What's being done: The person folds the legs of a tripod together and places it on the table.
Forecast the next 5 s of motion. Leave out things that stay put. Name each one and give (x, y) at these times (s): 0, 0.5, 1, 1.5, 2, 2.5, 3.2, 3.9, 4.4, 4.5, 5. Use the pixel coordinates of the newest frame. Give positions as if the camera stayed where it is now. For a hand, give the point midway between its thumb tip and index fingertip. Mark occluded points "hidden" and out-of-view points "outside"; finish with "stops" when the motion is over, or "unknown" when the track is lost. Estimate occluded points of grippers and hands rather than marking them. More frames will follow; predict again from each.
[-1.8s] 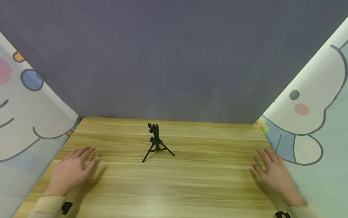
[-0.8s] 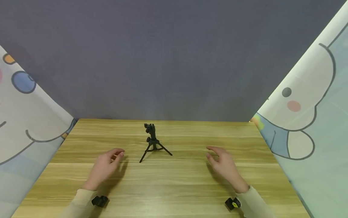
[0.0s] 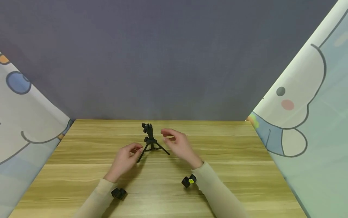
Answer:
left hand: (140, 151) (143, 150) (145, 149) stops
right hand: (159, 136) (145, 127) (143, 128) (143, 127) (143, 127) (143, 127) (143, 126) (145, 126) (152, 131) (153, 134) (153, 145)

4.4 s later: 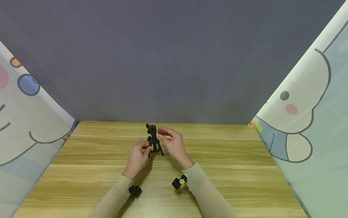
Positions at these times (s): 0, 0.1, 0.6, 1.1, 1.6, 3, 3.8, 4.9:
right hand: (156, 133) (157, 136) (156, 147) (156, 149) (157, 148) (164, 146) (161, 147) (157, 152)

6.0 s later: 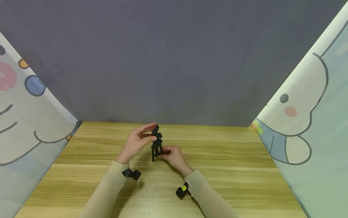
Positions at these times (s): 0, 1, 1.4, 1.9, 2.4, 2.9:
small black tripod: (157, 142) (155, 143) (158, 144) (166, 147) (171, 150) (172, 154)
left hand: (154, 132) (146, 131) (141, 137) (147, 144) (151, 152) (153, 156)
right hand: (157, 157) (162, 155) (171, 152) (182, 151) (187, 151) (189, 152)

